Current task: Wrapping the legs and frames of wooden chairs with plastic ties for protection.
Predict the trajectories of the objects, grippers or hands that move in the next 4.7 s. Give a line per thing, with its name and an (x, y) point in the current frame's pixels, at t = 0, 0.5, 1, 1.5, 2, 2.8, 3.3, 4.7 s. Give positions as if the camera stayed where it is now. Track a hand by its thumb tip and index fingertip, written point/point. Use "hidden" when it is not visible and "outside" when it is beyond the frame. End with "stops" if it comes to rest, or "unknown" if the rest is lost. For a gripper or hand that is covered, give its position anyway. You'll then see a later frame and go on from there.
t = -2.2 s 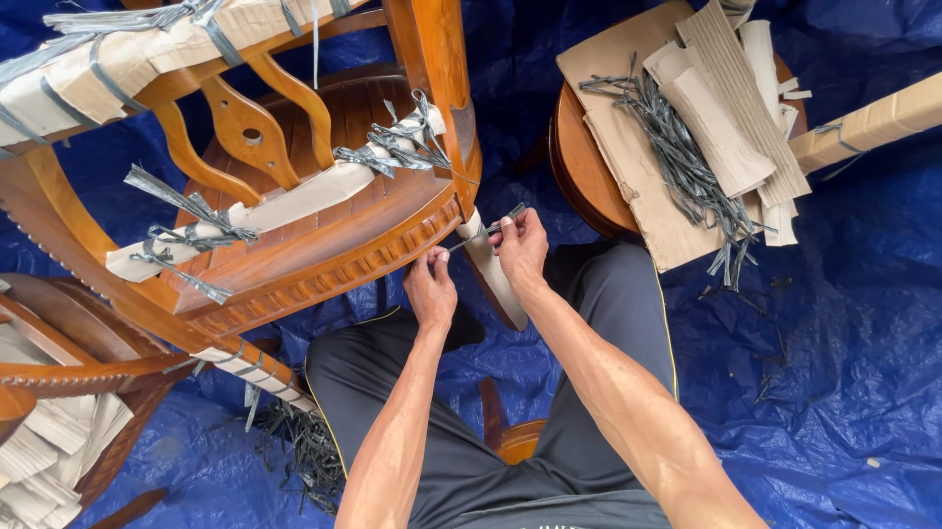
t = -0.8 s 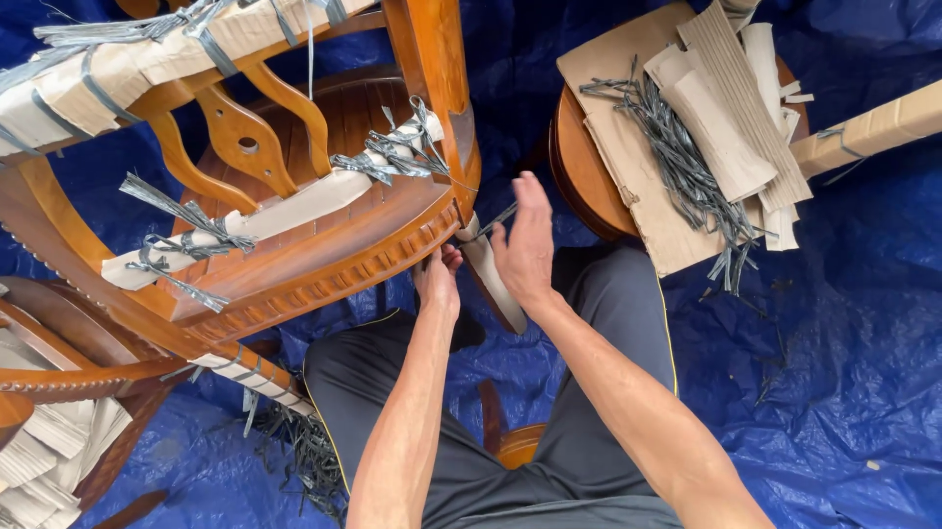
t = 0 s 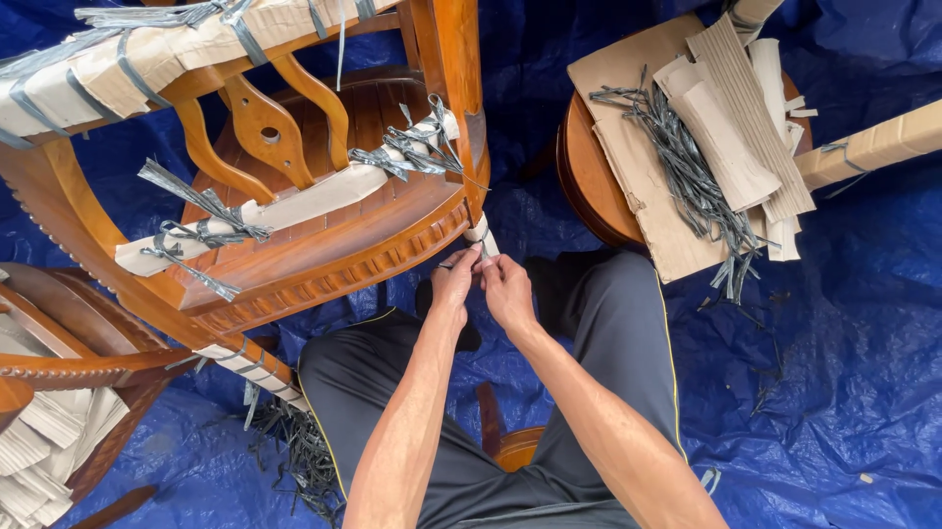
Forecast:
left hand: (477, 246)/(483, 253) (446, 242)/(478, 246) (478, 248)/(483, 254) stops
right hand: (488, 259)/(481, 271) (487, 265)/(481, 276) (484, 266)/(480, 271) (490, 247)/(490, 245) stops

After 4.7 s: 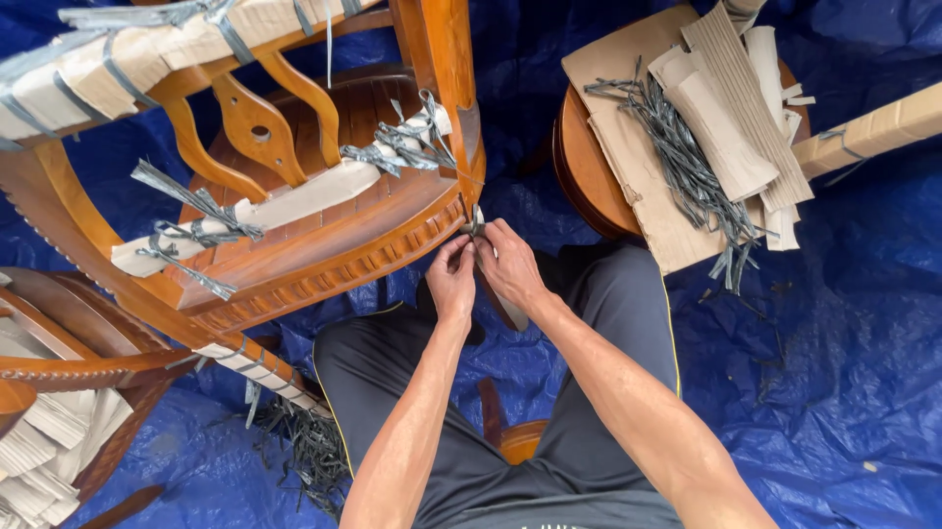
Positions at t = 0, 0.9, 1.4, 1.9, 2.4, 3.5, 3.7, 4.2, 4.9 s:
grey plastic tie: (473, 231) (475, 238) (479, 236) (482, 228) (484, 239) (492, 223) stops
grey plastic tie: hidden hidden hidden hidden hidden hidden hidden (700, 149) (607, 135)
left hand: (471, 246)/(472, 239) (473, 241)/(473, 238) (473, 242)/(471, 235) (474, 243)/(474, 237) (472, 245)/(470, 244) (500, 308)/(498, 301) (488, 334)/(485, 328) (482, 341)/(480, 335) (480, 323)/(480, 319)
right hand: (481, 241)/(483, 242) (478, 240)/(480, 235) (483, 245)/(481, 236) (485, 239)/(486, 241) (500, 225)/(502, 234) (711, 182)/(711, 175) (704, 178)/(702, 169) (697, 161)/(699, 143) (602, 158)/(599, 161)

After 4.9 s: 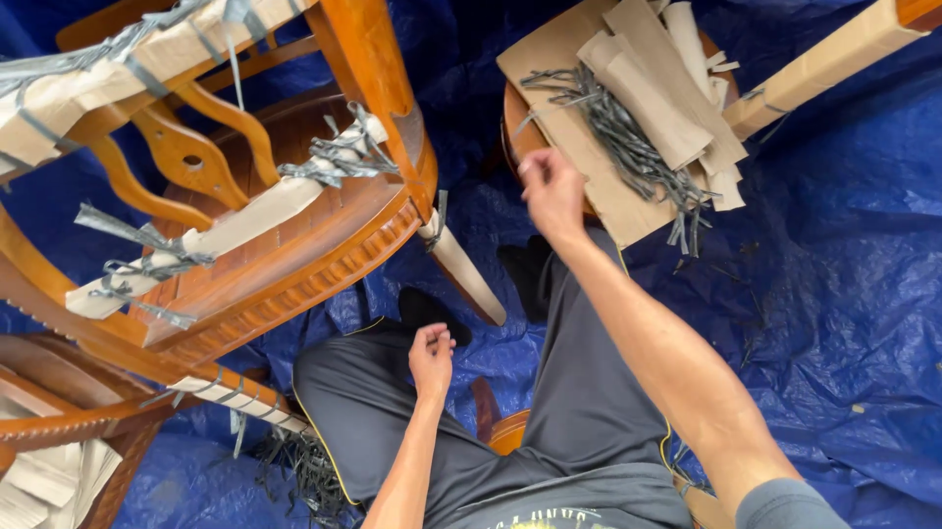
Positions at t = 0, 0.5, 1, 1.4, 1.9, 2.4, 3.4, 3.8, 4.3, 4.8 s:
grey plastic tie: (527, 140) (457, 253) (445, 261) (449, 278) (454, 279) (451, 282) (452, 273) (454, 267) (449, 271) (452, 283)
left hand: (445, 334)/(445, 330) (433, 270)/(409, 241) (428, 264)/(423, 262) (433, 268)/(441, 280) (443, 263)/(454, 269) (450, 271)/(455, 268) (446, 261)/(448, 271) (446, 267)/(449, 275) (443, 270)/(447, 272) (447, 279)/(450, 283)
right hand: (526, 162)/(525, 165) (465, 246)/(458, 246) (462, 246)/(467, 248) (457, 269)/(460, 272) (442, 295)/(443, 299) (458, 273)/(460, 278) (459, 259)/(458, 263) (457, 278)/(451, 277) (452, 269)/(444, 274) (455, 269)/(455, 275)

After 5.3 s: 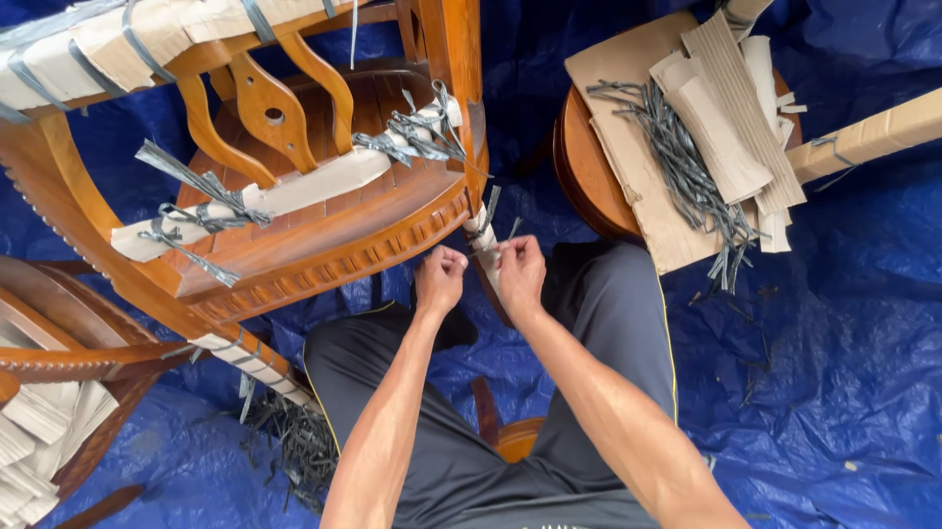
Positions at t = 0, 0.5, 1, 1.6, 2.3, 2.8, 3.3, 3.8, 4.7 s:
left hand: (465, 257)/(462, 260) (464, 255)/(458, 250) (460, 249)/(456, 254) (472, 248)/(476, 252) (473, 249)/(474, 256) (477, 252)/(475, 253) (479, 252)/(473, 245) (459, 247)/(454, 246) (464, 333)/(459, 325)
right hand: (504, 234)/(503, 241) (496, 237)/(499, 217) (487, 238)/(494, 238) (488, 253)/(488, 257) (487, 254)/(488, 257) (487, 250)/(481, 256) (483, 239)/(479, 252) (503, 239)/(501, 246) (681, 200)/(690, 197)

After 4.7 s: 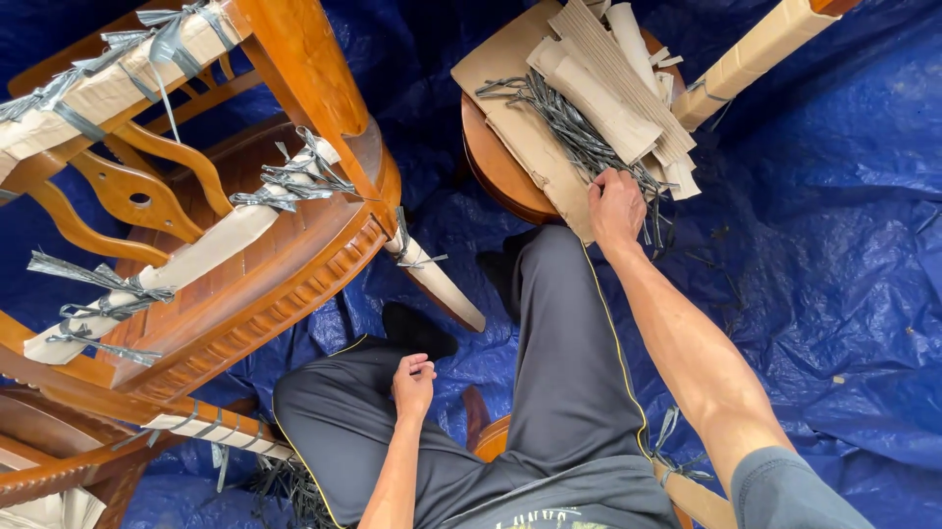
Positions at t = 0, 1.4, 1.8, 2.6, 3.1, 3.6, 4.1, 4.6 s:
grey plastic tie: (611, 173) (427, 271) (467, 288) (454, 300) (423, 298) (415, 309) (405, 300) (412, 296)
left hand: (430, 362)/(424, 355) (429, 303)/(437, 306) (458, 338)/(461, 344) (415, 292)/(411, 276) (401, 292)/(404, 293) (403, 315)/(409, 314) (422, 329)/(424, 334) (400, 294)/(406, 298)
right hand: (592, 188)/(599, 184) (446, 292)/(434, 308) (464, 266)/(448, 270) (440, 267)/(435, 265) (442, 280)/(445, 273) (430, 294)/(425, 288) (417, 300)/(413, 293) (425, 312)/(419, 306)

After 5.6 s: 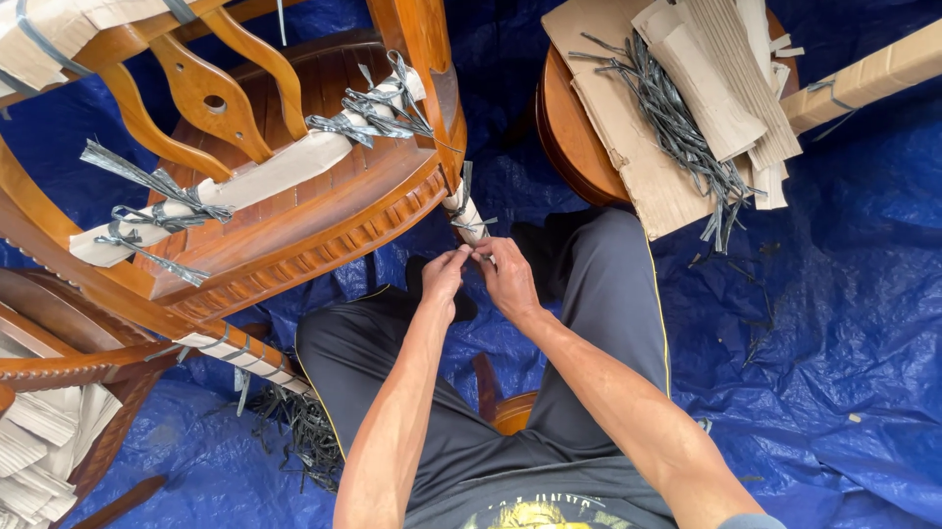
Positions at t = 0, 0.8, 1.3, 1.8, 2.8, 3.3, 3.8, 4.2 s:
left hand: (470, 248)/(475, 261) (426, 247)/(436, 251) (425, 243)/(433, 247) (441, 238)/(443, 247) (469, 245)/(464, 251) (469, 246)/(472, 255) (470, 251)/(470, 261) (472, 251)/(466, 254)
right hand: (479, 256)/(482, 250) (512, 227)/(509, 234) (479, 245)/(487, 246) (479, 248)/(485, 250) (484, 249)/(476, 261) (474, 264)/(468, 273) (481, 251)/(481, 258) (484, 240)/(478, 254)

